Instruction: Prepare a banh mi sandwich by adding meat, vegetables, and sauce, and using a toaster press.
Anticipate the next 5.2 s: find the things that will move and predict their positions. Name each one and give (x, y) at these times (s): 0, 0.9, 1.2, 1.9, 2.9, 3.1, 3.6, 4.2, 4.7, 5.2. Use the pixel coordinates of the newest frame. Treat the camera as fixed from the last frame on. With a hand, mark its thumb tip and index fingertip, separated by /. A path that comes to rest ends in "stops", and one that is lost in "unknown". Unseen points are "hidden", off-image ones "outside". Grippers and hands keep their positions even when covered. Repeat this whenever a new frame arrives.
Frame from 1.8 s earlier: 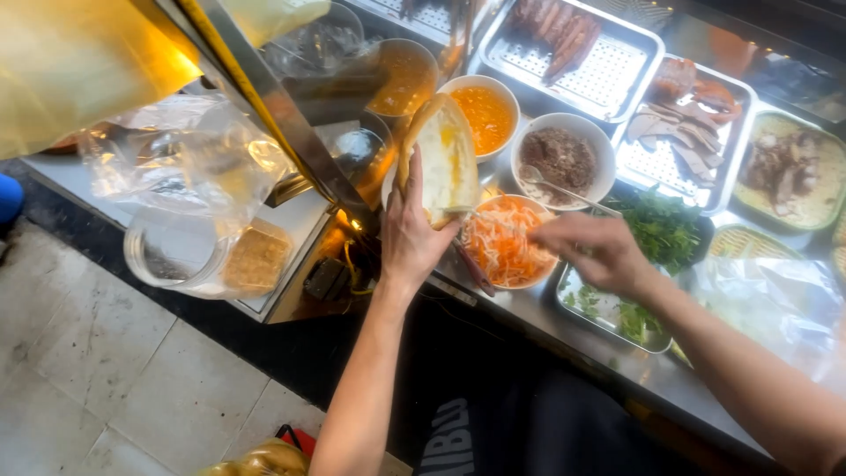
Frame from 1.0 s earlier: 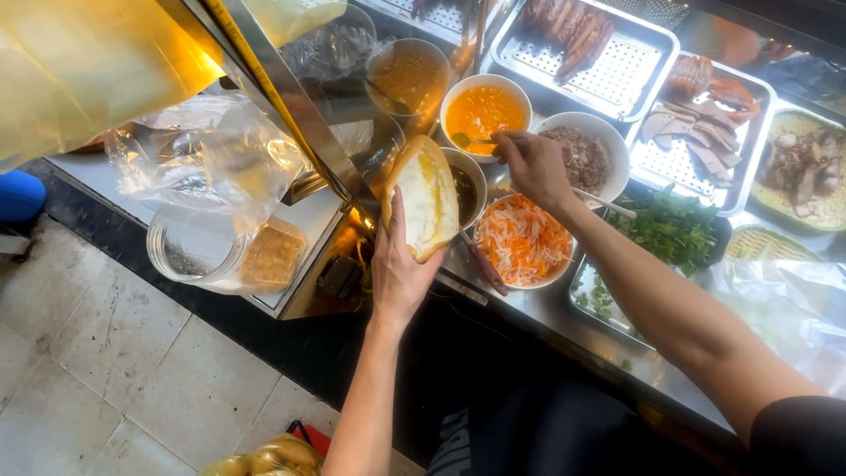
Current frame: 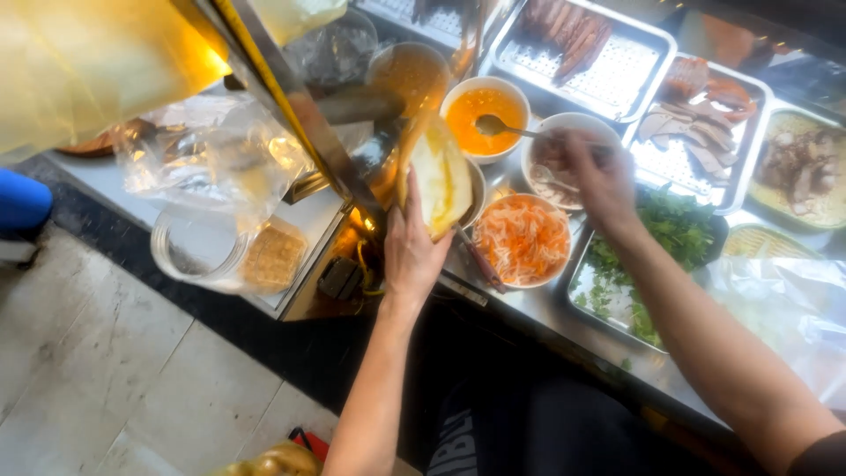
split bread roll: (436, 175) (485, 176) (488, 178) (483, 181) (491, 184) (490, 185) (483, 185) (494, 180) (543, 171) (554, 171)
metal spoon with orange spread: (518, 132) (481, 131) stops
metal spoon with pate: (564, 189) (610, 165) (591, 145) (616, 171) (612, 153) (592, 182) (584, 199) (573, 199) (603, 170) (660, 142)
left hand: (453, 230)/(410, 168) (512, 224)/(462, 160) (513, 228)/(464, 164) (511, 232)/(461, 169) (516, 235)/(470, 172) (516, 236)/(469, 173) (506, 235)/(459, 173) (515, 233)/(472, 167) (556, 219)/(514, 144) (541, 239)/(531, 151)
right hand: (554, 137)/(541, 136) (592, 166)/(586, 174) (569, 169)/(561, 170) (637, 171)/(621, 171) (623, 159)/(606, 161) (609, 182)/(594, 190) (594, 209)/(586, 208) (584, 213)/(575, 207) (616, 209)/(608, 195) (692, 148)/(676, 156)

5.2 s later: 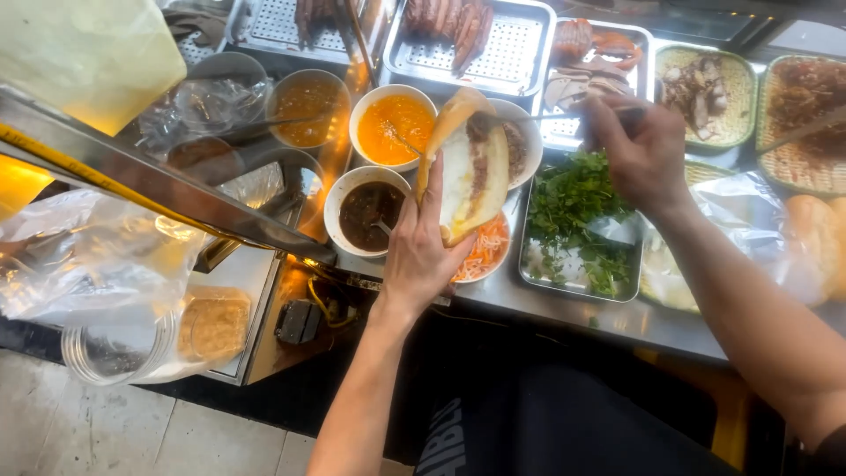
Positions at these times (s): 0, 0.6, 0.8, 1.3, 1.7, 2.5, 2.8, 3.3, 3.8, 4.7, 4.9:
split bread roll: (465, 165) (409, 140) (411, 143) (414, 178) (554, 208) outside outside outside outside outside outside
metal spoon with pate: (542, 118) (479, 227) (501, 187) (537, 134) (521, 153) (500, 180) stops
left hand: (475, 232)/(435, 153) (440, 206)/(368, 136) (444, 209)/(378, 145) (439, 242)/(385, 179) (560, 276)/(520, 190) outside outside outside/(820, 313) outside/(827, 317) outside outside
right hand: (581, 112)/(571, 122) (521, 266)/(509, 257) (558, 217)/(545, 219) (573, 131)/(564, 140) (643, 199)/(650, 173) outside outside outside outside outside outside

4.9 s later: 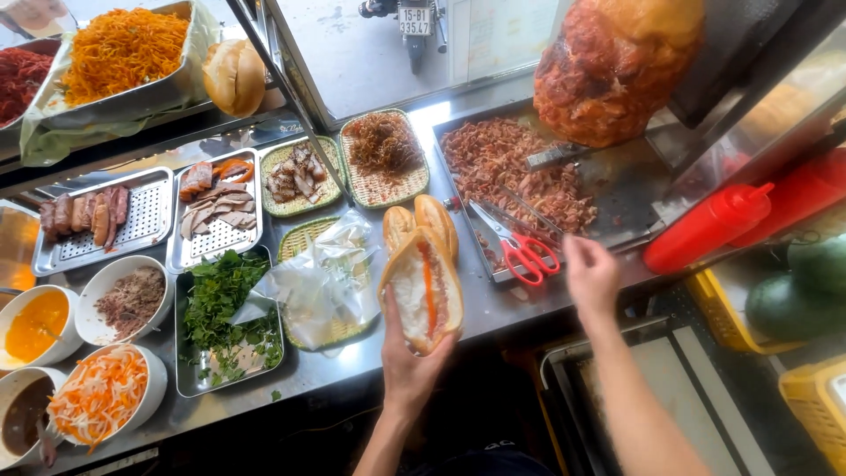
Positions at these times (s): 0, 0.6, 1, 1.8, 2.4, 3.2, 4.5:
split bread roll: (422, 288) (268, 353) (68, 453) (72, 444) (115, 396) (122, 398) (126, 420)
metal tongs: (531, 217) (538, 216) (315, 307) (189, 371) (157, 418) (157, 428) (178, 422)
bunch of green herbs: hidden hidden hidden (105, 365) (73, 427) (78, 433) (130, 413)
left hand: (454, 338)/(385, 286) (311, 397)/(232, 361) outside/(40, 471) (112, 473)/(43, 451) (168, 424)/(78, 409) (169, 428)/(91, 404) (127, 458)/(103, 420)
right hand: (573, 241)/(574, 238) (542, 234)/(562, 229) (329, 343)/(342, 315) (193, 399)/(196, 374) (157, 461)/(166, 411) outside/(164, 426) (181, 458)/(185, 414)

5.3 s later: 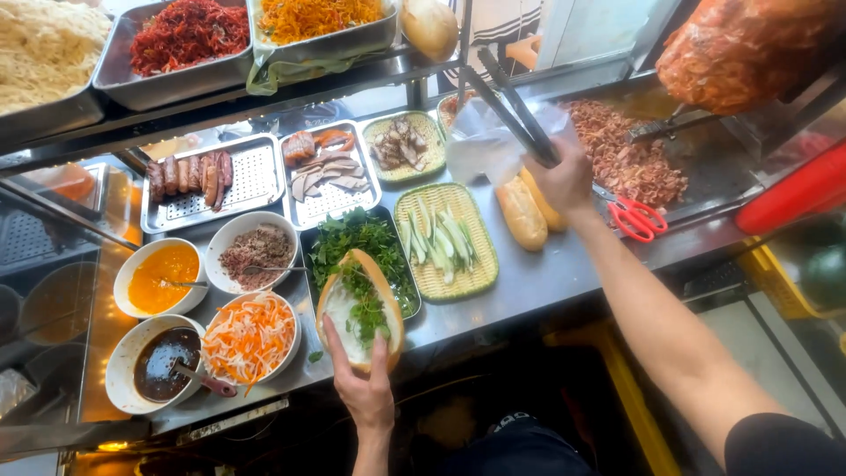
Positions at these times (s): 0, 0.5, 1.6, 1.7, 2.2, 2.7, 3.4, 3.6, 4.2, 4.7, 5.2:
split bread roll: (361, 312) (375, 288) (516, 213) (541, 202) (596, 170) (597, 156) (594, 159) (604, 148) (574, 156) (580, 162) (580, 170)
metal tongs: (510, 108) (476, 236) (648, 193) (652, 186) (667, 161) (673, 161) (672, 157) (663, 183) (657, 166) (669, 149) (661, 163)
clear plastic sheet: (496, 139) (503, 180) stops
bunch of green herbs: (364, 301) (381, 285) (520, 215) (544, 205) (599, 173) (604, 166) (599, 165) (623, 157) (593, 163) (596, 170) (601, 180)
cucumber strips: hidden hidden (515, 209) (541, 199) (598, 167) (598, 166) (595, 165) hidden hidden hidden hidden
portion of chopped roast meat: hidden hidden hidden hidden (638, 137) (596, 142) (591, 145) (601, 134) (573, 146) (578, 154) (581, 163)
left hand: (382, 339)/(328, 314) (419, 316)/(345, 291) (550, 253)/(476, 213) (575, 243)/(500, 204) (630, 204)/(562, 168) (633, 192)/(566, 155) (623, 195)/(563, 153) (635, 187)/(572, 145) (608, 196)/(544, 155) (606, 201)/(550, 160) (606, 214)/(551, 168)
right hand: (525, 158)/(534, 153) (491, 256)/(496, 239) (660, 216)/(669, 200) (663, 205)/(667, 188) (674, 182)/(675, 168) (674, 190)/(687, 165) (675, 182)/(681, 166) (675, 204)/(678, 186) (668, 192)/(673, 168) (684, 166)/(680, 154) (677, 189)/(681, 163)

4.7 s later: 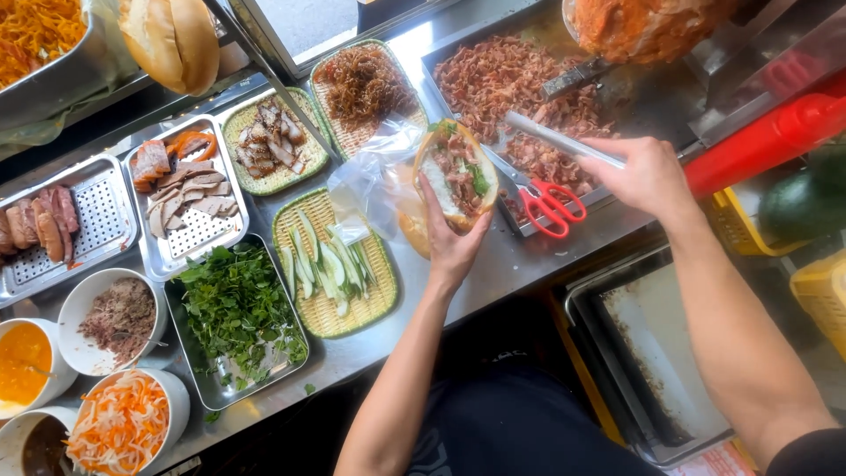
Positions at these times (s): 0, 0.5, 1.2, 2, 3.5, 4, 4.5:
split bread roll: (457, 172) (445, 199) (196, 393) outside outside outside outside
metal tongs: (566, 141) (502, 214) (171, 394) outside outside outside outside
bunch of green herbs: (477, 180) (471, 210) (228, 386) outside outside outside outside
portion of chopped roast meat: (453, 161) (445, 189) (189, 385) outside outside outside outside
left hand: (494, 218)/(420, 175) (483, 250)/(407, 203) (280, 408)/(158, 435) outside outside outside outside
right hand: (582, 167)/(582, 145) (545, 240)/(554, 198) (312, 316)/(299, 280) (156, 466)/(128, 446) outside outside outside

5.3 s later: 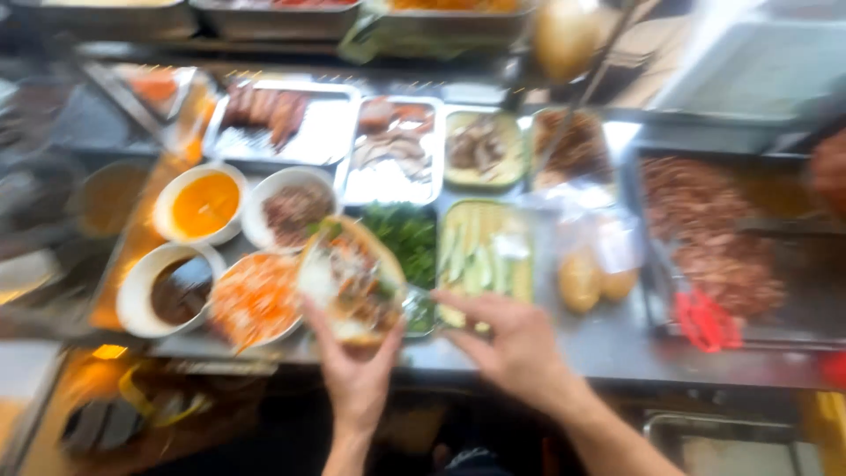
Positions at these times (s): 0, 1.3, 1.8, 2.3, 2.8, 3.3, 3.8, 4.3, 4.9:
split bread roll: (352, 282) (68, 426) (65, 403) (75, 318) (40, 371) (49, 400) (200, 362) (638, 426) outside
sauce ladle: hidden (203, 274) (208, 251) (218, 286) (202, 259) (218, 282) (209, 306) (209, 306) hidden
bunch of green herbs: hidden (105, 423) (98, 402) (87, 386) (73, 367) (81, 395) (233, 380) (665, 448) hidden
portion of chopped roast meat: hidden (76, 423) (68, 397) (55, 382) (41, 365) (52, 395) (202, 357) (634, 413) hidden
bunch of pickled carrot and daikon: (357, 271) (70, 421) (65, 398) (48, 293) (36, 364) (48, 395) (198, 358) (634, 417) hidden
left hand: (397, 331)/(303, 295) outside/(26, 436) (68, 453)/(28, 405) (86, 366)/(41, 325) (50, 437)/outside (53, 455)/(11, 404) (189, 438)/(161, 365) (597, 406)/(619, 383) outside
right hand: (449, 338)/(437, 295) (179, 296)/(171, 284) (190, 258)/(201, 251) (186, 307)/(190, 293) (172, 312)/(164, 306) (175, 326)/(168, 311) (281, 359)/(278, 330) outside/(677, 440) outside

